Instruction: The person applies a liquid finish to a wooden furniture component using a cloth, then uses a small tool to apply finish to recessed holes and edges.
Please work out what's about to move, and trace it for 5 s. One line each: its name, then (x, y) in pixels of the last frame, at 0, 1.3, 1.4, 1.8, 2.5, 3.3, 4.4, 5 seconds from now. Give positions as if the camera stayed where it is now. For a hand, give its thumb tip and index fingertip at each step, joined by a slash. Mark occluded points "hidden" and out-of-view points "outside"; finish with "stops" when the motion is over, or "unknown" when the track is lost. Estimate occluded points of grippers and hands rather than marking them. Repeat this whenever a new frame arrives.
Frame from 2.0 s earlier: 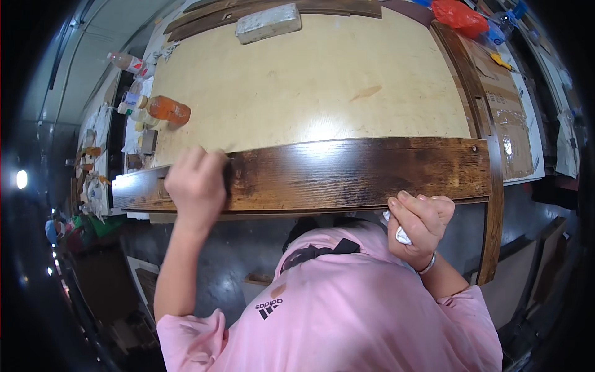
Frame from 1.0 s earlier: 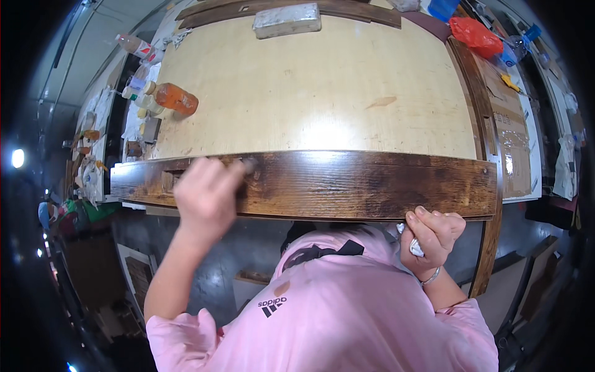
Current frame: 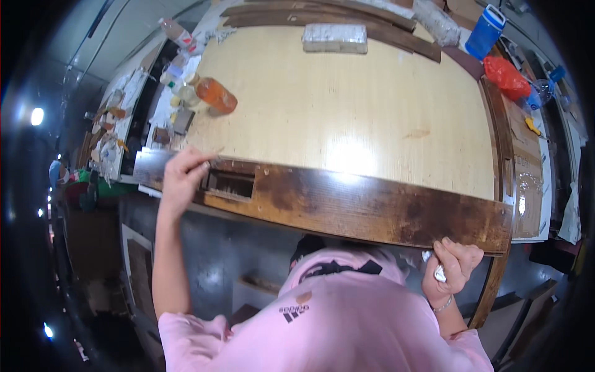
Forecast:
long dark wooden board with rectangular cutout: (277, 193) (285, 187) stops
white cloth: (439, 272) (379, 225) (381, 224) (385, 226) (384, 229) (387, 232) (387, 229) (383, 223)
small flat metal blade tool: (214, 155) (233, 150) (242, 158) (242, 156) (245, 157) (267, 163) (181, 142) (212, 150)
left hand: (207, 166)/(213, 157) (225, 151)/(229, 143) (231, 158)/(236, 151) (230, 157)/(236, 147) (234, 156)/(239, 148) (251, 158)/(258, 151) (186, 146)/(185, 143) (206, 158)/(202, 156)
right hand: (439, 249)/(437, 242) (304, 222)/(308, 199) (304, 222)/(311, 200) (301, 222)/(308, 202) (300, 220)/(310, 202) (298, 220)/(308, 201) (303, 227)/(311, 207) (297, 234)/(300, 217)

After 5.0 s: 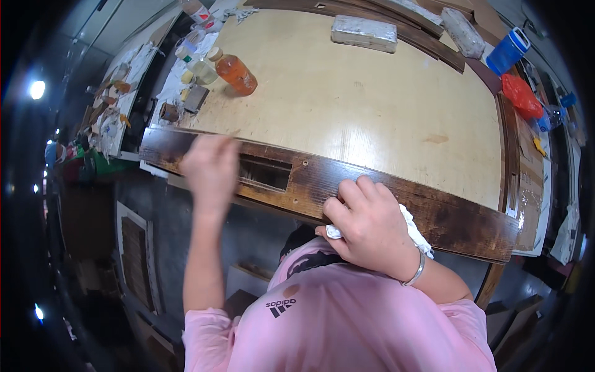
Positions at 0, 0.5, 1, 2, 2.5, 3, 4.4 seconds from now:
white cloth: (412, 228) (359, 224) (293, 210) (182, 128) (195, 137) (179, 133) (160, 134)
small flat metal blade tool: (234, 137) (132, 172) (159, 151) hidden hidden hidden hidden
plastic bottle of amber liquid: (235, 73) (235, 73) (235, 73) (235, 73) (235, 73) (240, 71) (255, 75)
left hand: (227, 146)/(223, 143) (129, 166)/(130, 162) (154, 152)/(156, 148) (174, 117)/(174, 104) (196, 137)/(198, 125) (168, 121)/(174, 108) (146, 123)/(154, 100)
right hand: (325, 233)/(333, 217) (338, 220)/(353, 205) (293, 165)/(310, 156) (185, 88)/(183, 84) (248, 88)/(263, 58) (233, 83)/(239, 59) (253, 94)/(247, 64)

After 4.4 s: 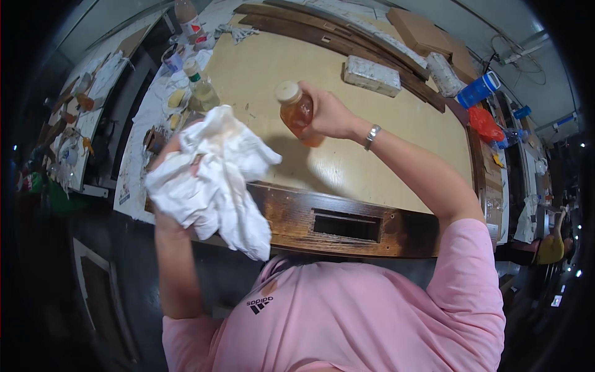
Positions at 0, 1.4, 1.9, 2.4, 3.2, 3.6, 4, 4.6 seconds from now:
long dark wooden board with rectangular cutout: (398, 232) (387, 226) (389, 226) (388, 228) (390, 233) stops
white cloth: (214, 181) (264, 202) (256, 193) (248, 195) (260, 188) (197, 176) (194, 174) (183, 168)
left hand: (192, 164)/(198, 128) (286, 190)/(289, 183) (274, 184)/(277, 184) (271, 184)/(271, 184) (293, 178)/(287, 170) (224, 169)/(213, 163) (220, 171)/(211, 163) (188, 162)/(189, 161)
right hand: (301, 136)/(291, 99) (347, 250)/(361, 198) (350, 250)/(366, 196) (341, 256)/(360, 197) (340, 249)/(364, 196) (338, 255)/(368, 199) (338, 255)/(369, 199) (345, 254)/(373, 201)

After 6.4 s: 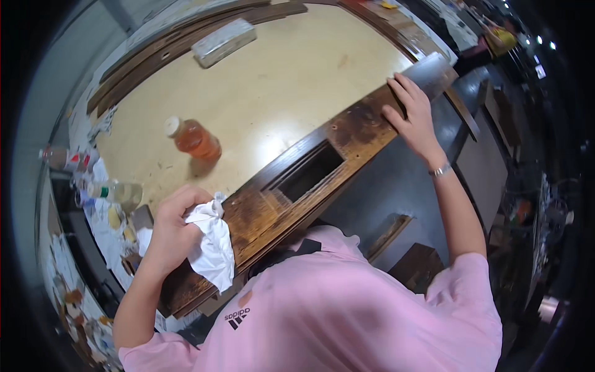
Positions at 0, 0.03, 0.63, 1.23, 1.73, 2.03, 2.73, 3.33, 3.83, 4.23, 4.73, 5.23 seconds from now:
long dark wooden board with rectangular cutout: (351, 138) (353, 138) (338, 138) (355, 119) (340, 130) (340, 122) (340, 138) (340, 124) (334, 127) (332, 127) (313, 144) (325, 132)
white cloth: (210, 242) (213, 238) (300, 166) (346, 103) (358, 99) (357, 93) (398, 92) (422, 70) (419, 74) (414, 75) (414, 71) (418, 85)
left hand: (203, 222)/(211, 205) (204, 219)/(212, 205) (298, 131)/(296, 127) (347, 154)/(376, 144) (370, 151)/(386, 131) (391, 132)/(400, 118) (397, 64)/(401, 61) (425, 52)/(434, 51) (423, 54)/(430, 54) (417, 56)/(418, 58) (403, 92)/(424, 87) (415, 73)/(429, 69)
right hand: (379, 113)/(388, 82) (385, 106)/(393, 80) (399, 108)/(391, 91) (395, 105)/(388, 89) (438, 59)/(438, 61) (435, 57)/(433, 62) (440, 57)/(437, 65) (436, 58)/(430, 65) stops

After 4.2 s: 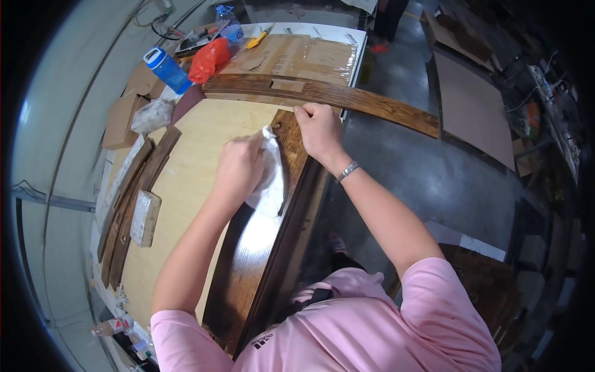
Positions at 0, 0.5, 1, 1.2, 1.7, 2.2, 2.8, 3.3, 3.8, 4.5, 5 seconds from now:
long dark wooden board with rectangular cutout: (246, 265) (236, 295) (242, 275) (243, 263) (208, 244) (216, 266) (236, 261) (250, 270) (240, 295) (246, 303) (245, 301)
white cloth: (269, 177) (246, 202) (269, 206) (274, 143) (244, 151) (250, 168) (215, 286) (226, 283) (205, 348) outside outside
left hand: (258, 146)/(262, 144) (250, 241)/(270, 215) (258, 189)/(272, 164) (259, 116)/(263, 107) (238, 128)/(239, 122) (241, 144)/(239, 147) (212, 271)/(207, 264) (215, 270)/(214, 262) (197, 350)/(192, 343) outside outside
right hand: (297, 108)/(302, 123) (291, 106)/(298, 121) (293, 107)/(298, 122) (278, 111)/(283, 125) (273, 111)/(274, 121) (288, 109)/(290, 122) (287, 111)/(291, 125) (294, 96)/(305, 111) (314, 101)/(317, 114) (328, 118)/(323, 104) (255, 337)/(202, 327)

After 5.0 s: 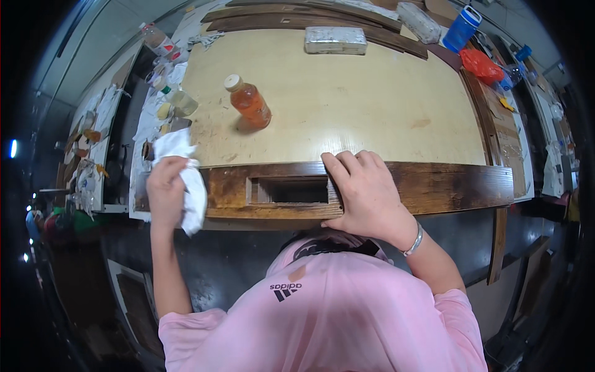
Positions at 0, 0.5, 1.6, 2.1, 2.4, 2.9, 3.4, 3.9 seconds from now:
long dark wooden board with rectangular cutout: (355, 190) (354, 187) (352, 191) (351, 187) (286, 187) (376, 187) (369, 187) (353, 188)
white cloth: (188, 179) (211, 194) (204, 202) (202, 201) (275, 162) (378, 165) (361, 164) (345, 165)
small flat metal blade tool: hidden hidden hidden hidden hidden (152, 192) (170, 217) (220, 172)
left hand: (177, 180)/(188, 160) (219, 182)/(231, 158) (225, 170)/(233, 167) (221, 164)/(230, 161) (339, 219)/(349, 175) (163, 200)/(163, 194) (160, 207)/(163, 203) (212, 179)/(214, 166)
right hand: (330, 220)/(325, 155) (330, 215)/(330, 158) (331, 217)/(331, 160) (329, 219)/(328, 156) (324, 195)/(345, 129) (385, 164)/(386, 157) (376, 166)/(378, 160) (360, 173)/(364, 168)

